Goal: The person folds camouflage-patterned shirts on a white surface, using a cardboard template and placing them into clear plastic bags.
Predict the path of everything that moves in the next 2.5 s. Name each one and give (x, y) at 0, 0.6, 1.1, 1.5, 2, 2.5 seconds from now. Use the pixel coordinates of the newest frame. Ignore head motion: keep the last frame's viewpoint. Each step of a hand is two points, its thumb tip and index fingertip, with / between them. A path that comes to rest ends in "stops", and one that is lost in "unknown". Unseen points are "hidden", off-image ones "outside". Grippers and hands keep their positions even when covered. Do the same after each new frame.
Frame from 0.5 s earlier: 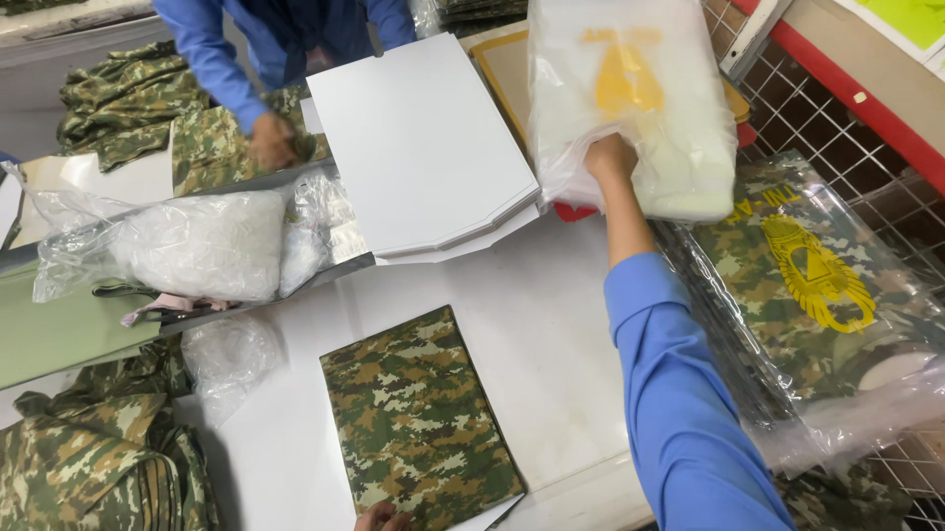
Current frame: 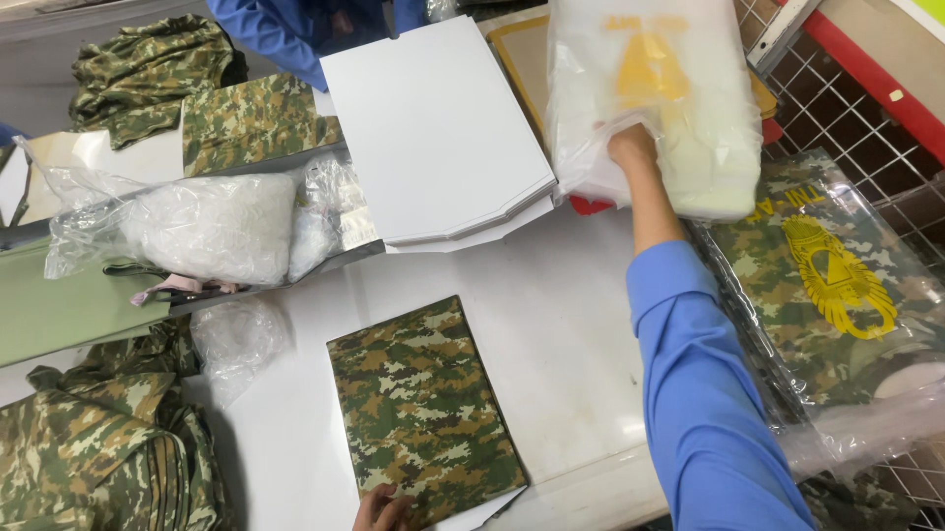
clear plastic bag with yellow emblem: (650, 91) (634, 180) (389, 419) (353, 434) (373, 433) (370, 433)
left hand: (407, 512)/(413, 508) (395, 486)/(403, 469) (362, 427)/(379, 430) (274, 448)/(299, 415) outside/(432, 500) (434, 506)/(436, 504)
right hand: (590, 127)/(619, 138) (646, 234)/(639, 238) outside/(393, 512) (421, 505)/(393, 502) (488, 468)/(507, 455) (460, 477)/(460, 473)

